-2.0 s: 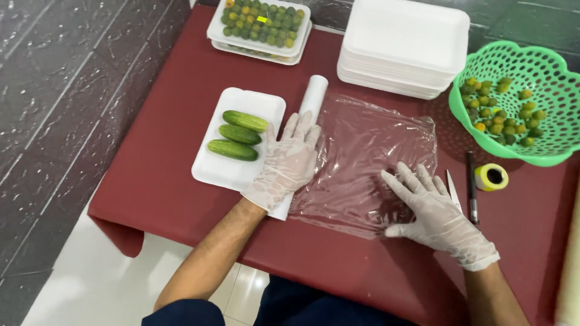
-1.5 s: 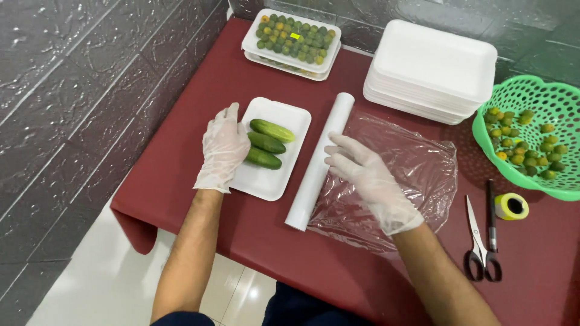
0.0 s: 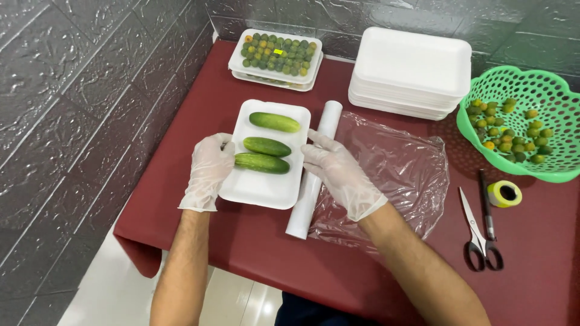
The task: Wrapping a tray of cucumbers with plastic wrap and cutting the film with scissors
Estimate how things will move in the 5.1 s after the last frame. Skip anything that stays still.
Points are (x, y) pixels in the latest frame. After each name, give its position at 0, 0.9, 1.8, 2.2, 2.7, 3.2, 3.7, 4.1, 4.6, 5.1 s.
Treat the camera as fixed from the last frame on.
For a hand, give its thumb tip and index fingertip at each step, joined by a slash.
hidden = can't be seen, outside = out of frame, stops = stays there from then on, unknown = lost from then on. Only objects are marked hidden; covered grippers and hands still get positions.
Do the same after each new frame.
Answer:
white foam tray: (266, 154) (368, 160) (397, 178) (401, 180) (401, 181) (398, 183) (396, 183) stops
yellowish green cucumber: (275, 122) (378, 126) (394, 181) (399, 183) (397, 184) (393, 185) stops
short green cucumber: (267, 147) (369, 155) (390, 196) (395, 198) (394, 198) (391, 199) stops
long green cucumber: (261, 163) (364, 172) (388, 213) (392, 215) (391, 215) (388, 216) stops
left hand: (231, 146)/(235, 141) (331, 149)/(331, 145) (358, 165)/(358, 167) (361, 167)/(361, 170) (359, 166)/(358, 169) (356, 167)/(354, 170) (353, 169)/(353, 172) (350, 167)/(350, 166) stops
right hand: (295, 146)/(308, 131) (423, 161)/(423, 142) (453, 176)/(446, 166) (458, 176)/(449, 168) (462, 179)/(452, 169) (462, 181)/(451, 170) (460, 182)/(450, 172) (461, 183)/(450, 172) stops

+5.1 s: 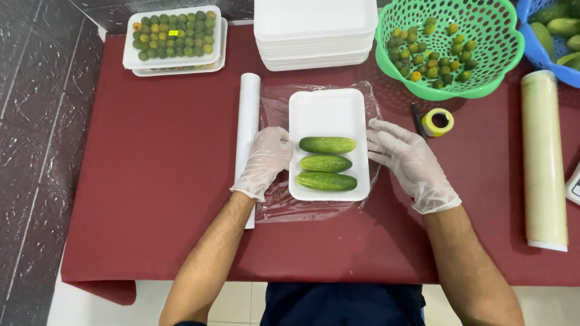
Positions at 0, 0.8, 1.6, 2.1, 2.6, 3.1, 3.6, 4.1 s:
white foam tray: (328, 145) (326, 146) (324, 148) (304, 151) (299, 153) stops
yellowish green cucumber: (327, 145) (313, 124) (313, 124) (313, 124) (313, 124) (301, 127) (302, 134) (300, 139)
short green cucumber: (325, 163) (314, 167) (314, 167) (314, 167) (297, 169) stops
long green cucumber: (326, 181) (314, 184) (314, 184) (314, 184) (298, 186) stops
white roll of plastic wrap: (246, 149) (246, 149) (241, 150) (223, 148) (226, 147) stops
left hand: (286, 141)/(285, 140) (281, 132)/(278, 130) (252, 144)/(231, 130) (235, 141)/(217, 126) (236, 139)/(216, 124) stops
right hand: (375, 133)/(370, 121) (369, 138)/(371, 121) (358, 155)/(359, 133) (336, 148)/(341, 132) (303, 186)/(298, 170) (313, 144)/(299, 124) (313, 152)/(301, 139) (298, 170)/(296, 143)

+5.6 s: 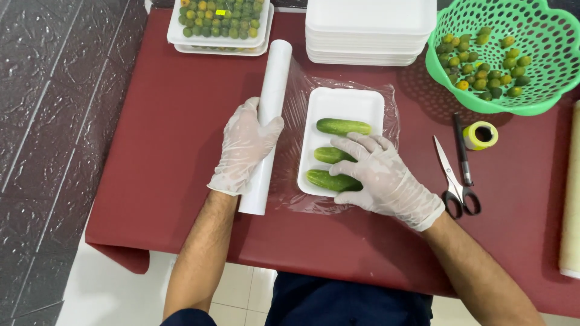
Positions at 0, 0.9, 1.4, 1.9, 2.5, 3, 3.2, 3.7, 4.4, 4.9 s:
short green cucumber: (336, 155) (337, 146) (337, 143) (337, 142) (337, 141) (337, 141) (336, 139) (337, 139) (331, 139) (331, 139)
long green cucumber: (333, 180) (334, 173) (335, 162) (335, 161) (334, 162) (334, 160) (334, 157) (335, 158) (340, 157) (340, 157)
white roll of plastic wrap: (267, 127) (267, 127) (268, 127) (267, 127) (267, 128) (267, 127) (267, 128) (267, 127) (290, 126) (319, 129)
left hand: (281, 121)/(260, 103) (281, 120)/(259, 102) (281, 121)/(259, 103) (281, 121)/(259, 103) (281, 121)/(260, 103) (282, 121)/(260, 102) (282, 122)/(260, 102) (283, 121)/(260, 102) (315, 117)/(288, 104) (336, 123)/(313, 98)
right hand: (336, 203)/(335, 174) (335, 188)/(340, 139) (342, 161)/(338, 151) (344, 157)/(341, 149) (343, 177)/(339, 152) (340, 170)/(341, 153) (340, 168)/(342, 150) (338, 171)/(343, 147) (317, 107)/(326, 90) (315, 106)/(320, 81)

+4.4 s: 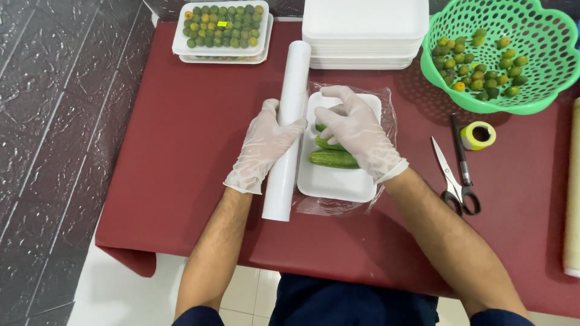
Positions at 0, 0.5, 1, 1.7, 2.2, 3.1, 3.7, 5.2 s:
white foam tray: (340, 147) (340, 147) (339, 145) (340, 145) (340, 145) (329, 142) stops
yellowish green cucumber: (323, 126) (323, 126) (323, 126) (323, 126) (335, 125) (328, 123) (327, 121) (329, 114)
short green cucumber: (330, 143) (330, 143) (330, 143) (330, 143) (334, 140) (327, 138) (325, 137) (342, 127)
long green cucumber: (334, 158) (334, 158) (334, 158) (334, 158) (333, 157) (325, 155) (323, 154) (360, 135)
white roll of plastic wrap: (288, 130) (315, 133) (334, 138) (337, 140) (360, 137) (374, 138) (385, 139) (386, 149)
left hand: (311, 122)/(286, 109) (330, 127)/(310, 103) (297, 126)/(298, 122) (305, 131)/(307, 131) (303, 130)/(305, 134) (293, 131)/(294, 134) (290, 131)/(291, 134) (328, 120)/(327, 104)
right hand: (312, 112)/(322, 96) (310, 111)/(316, 87) (321, 122)/(319, 94) (316, 125)/(317, 99) (342, 124)/(352, 94) (349, 124)/(366, 84) (358, 123)/(377, 83) (379, 131)/(383, 106)

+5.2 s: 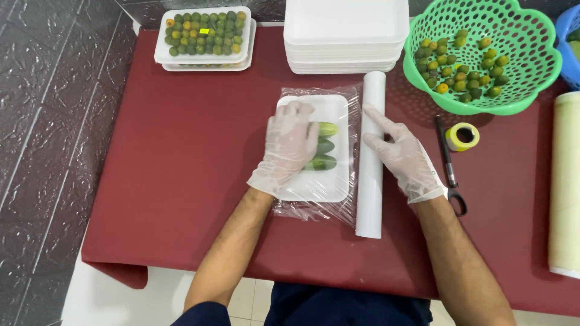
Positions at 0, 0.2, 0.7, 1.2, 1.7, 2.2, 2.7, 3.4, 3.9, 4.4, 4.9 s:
white roll of plastic wrap: (372, 154) (371, 155) (374, 152) (378, 151) stops
left hand: (314, 127)/(312, 111) (350, 132)/(353, 109) (356, 134)/(356, 103) (356, 137)/(355, 103) (356, 138)/(356, 107) (356, 136)/(360, 111) (361, 152)/(360, 124) (357, 176)/(362, 149) (356, 174)/(362, 151) (355, 191)/(360, 163) (349, 198)/(355, 186)
right hand: (364, 137)/(367, 111) (365, 136)/(381, 106) (367, 133)/(385, 109) (369, 135)/(385, 105) (369, 140)/(373, 113) (375, 136)/(374, 114) (371, 137)/(370, 115) stops

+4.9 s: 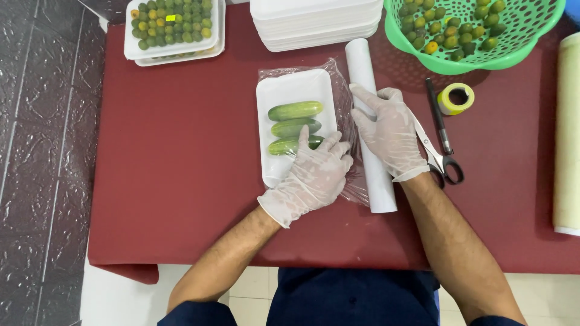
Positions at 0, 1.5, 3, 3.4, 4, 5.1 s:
black-handled scissors: (434, 156) (434, 156) (429, 151) (435, 162) (427, 211) (396, 252)
left hand: (342, 176)/(348, 163) (350, 169)/(359, 140) (367, 173)/(373, 144) (357, 154)/(374, 134) (366, 180)/(375, 132) (365, 191)/(375, 135)
right hand: (355, 114)/(355, 88) (361, 127)/(379, 82) (433, 156)/(431, 145) (439, 189)/(440, 154) (425, 239)/(421, 196) (392, 279)/(390, 241)

